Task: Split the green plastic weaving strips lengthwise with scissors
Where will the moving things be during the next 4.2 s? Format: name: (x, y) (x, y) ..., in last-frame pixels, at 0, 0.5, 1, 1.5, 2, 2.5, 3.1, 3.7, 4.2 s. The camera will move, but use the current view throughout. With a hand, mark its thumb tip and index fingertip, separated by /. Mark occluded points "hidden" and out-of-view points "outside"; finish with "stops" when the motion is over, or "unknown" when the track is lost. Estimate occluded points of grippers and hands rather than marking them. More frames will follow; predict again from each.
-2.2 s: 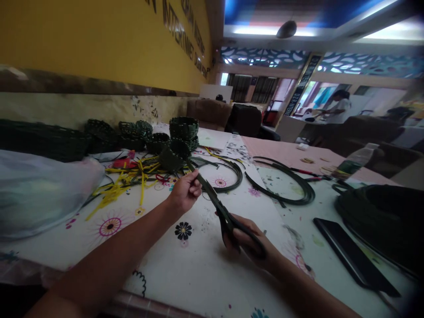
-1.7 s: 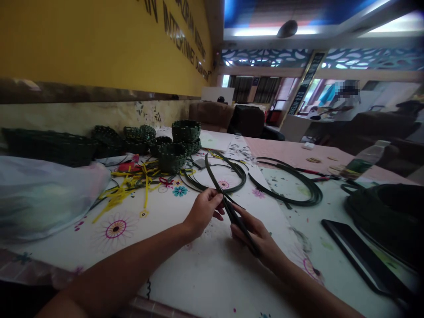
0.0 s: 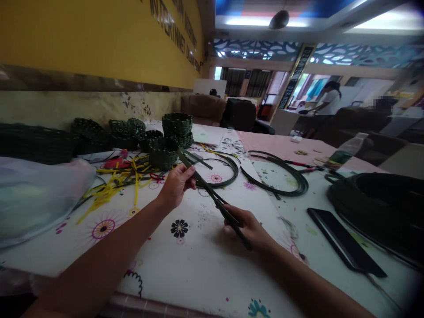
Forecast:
black scissors: (227, 214) (227, 214) (227, 216) (227, 215) (225, 221) (226, 221) (224, 222) (227, 225) (228, 228)
wide green plastic strip: (198, 178) (198, 177) (197, 178) (196, 178) (196, 183) (198, 184) (199, 188) (201, 190) (203, 193)
left hand: (198, 168)/(192, 172) (197, 168)/(192, 173) (198, 169)/(192, 173) (197, 169)/(191, 175) (188, 163)/(183, 168) (194, 166)/(190, 171) (194, 165)/(189, 172) (191, 163)/(183, 170) (189, 160)/(182, 167)
right hand: (221, 229)/(216, 210) (226, 227)/(215, 215) (223, 230)/(219, 224) (221, 226)/(216, 217) (218, 230)/(217, 225) (216, 231)/(218, 226) (216, 232)/(215, 223) (215, 234)/(216, 226) (216, 236)/(221, 233)

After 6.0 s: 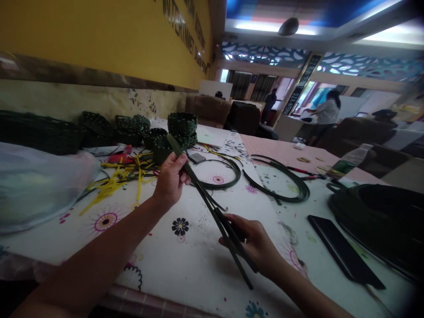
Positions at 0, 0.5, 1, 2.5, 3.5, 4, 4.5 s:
wide green plastic strip: (208, 204) (211, 208) (214, 213) (218, 218) (217, 215) (221, 217) (219, 223)
thin green plastic strip: (215, 203) (221, 210) (224, 212) (230, 211) (232, 210) (234, 207) (237, 204)
left hand: (191, 156)/(186, 163) (194, 160)/(191, 167) (196, 162)/(189, 170) (197, 164)/(186, 172) (191, 160)/(181, 167) (195, 163)/(185, 170) (198, 165)/(187, 172)

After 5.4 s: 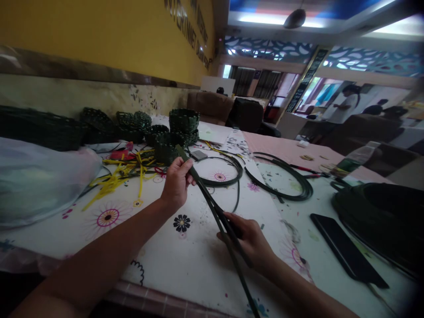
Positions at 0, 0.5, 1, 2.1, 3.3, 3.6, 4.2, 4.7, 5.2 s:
left hand: (195, 159)/(186, 167) (198, 162)/(188, 168) (192, 157)/(181, 165) (194, 161)/(185, 168) (195, 161)/(184, 168) (192, 157)/(184, 166) (196, 161)/(186, 169) (201, 165)/(192, 172) (202, 165)/(194, 173)

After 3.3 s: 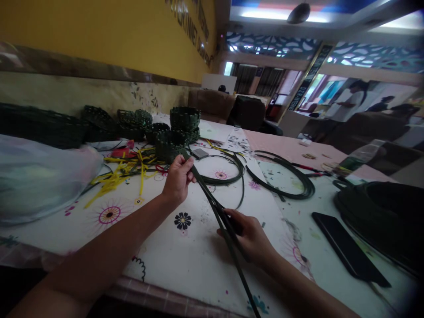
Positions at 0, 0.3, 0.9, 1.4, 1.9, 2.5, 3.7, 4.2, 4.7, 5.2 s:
black scissors: (229, 221) (230, 221) (230, 219) (231, 218) (232, 219) (232, 217) (234, 214) (234, 214) (236, 213) (235, 218)
wide green plastic strip: (221, 225) (223, 225) (225, 225) (227, 225) (228, 224) (228, 224) (236, 229) (241, 235) (241, 238) (240, 245)
thin green plastic strip: (242, 194) (242, 194) (242, 193) (243, 192) (243, 191) (244, 192) (246, 190) (246, 190) (248, 190) (258, 194)
left hand: (196, 159)/(185, 166) (192, 155)/(185, 164) (197, 159)/(187, 167) (201, 163)/(193, 170) (203, 163)/(195, 171) (205, 166)/(197, 175) (212, 175)/(206, 184) (216, 179)/(210, 188) (219, 184)/(213, 192) (220, 189)/(214, 197)
right hand: (218, 231)/(218, 218) (219, 229)/(219, 218) (219, 229)/(220, 219) (219, 228)/(220, 215) (220, 228)/(221, 215) (220, 227)/(222, 215) (222, 224)/(223, 215) (222, 223)/(222, 213) (223, 223)/(224, 215) (222, 219)/(222, 219)

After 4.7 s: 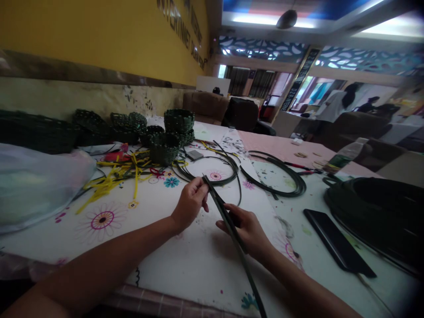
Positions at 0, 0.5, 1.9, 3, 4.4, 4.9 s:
black scissors: (227, 212) (227, 217) (278, 188) (274, 190) stops
wide green plastic strip: (234, 237) (234, 244) (197, 238) (199, 244) (254, 236) (254, 236)
thin green plastic strip: (240, 190) (249, 193) (249, 193) (260, 206) (232, 171) (217, 157)
left hand: (211, 185)/(205, 193) (213, 190)/(207, 198) (176, 168)/(174, 169) (182, 173)/(184, 174) (148, 152)/(157, 155) (156, 155)/(157, 155)
right hand: (216, 223)/(218, 215) (215, 219)/(216, 219) (276, 193)/(274, 189) (212, 221)/(215, 233) (224, 190)/(225, 196) (215, 171)/(217, 175)

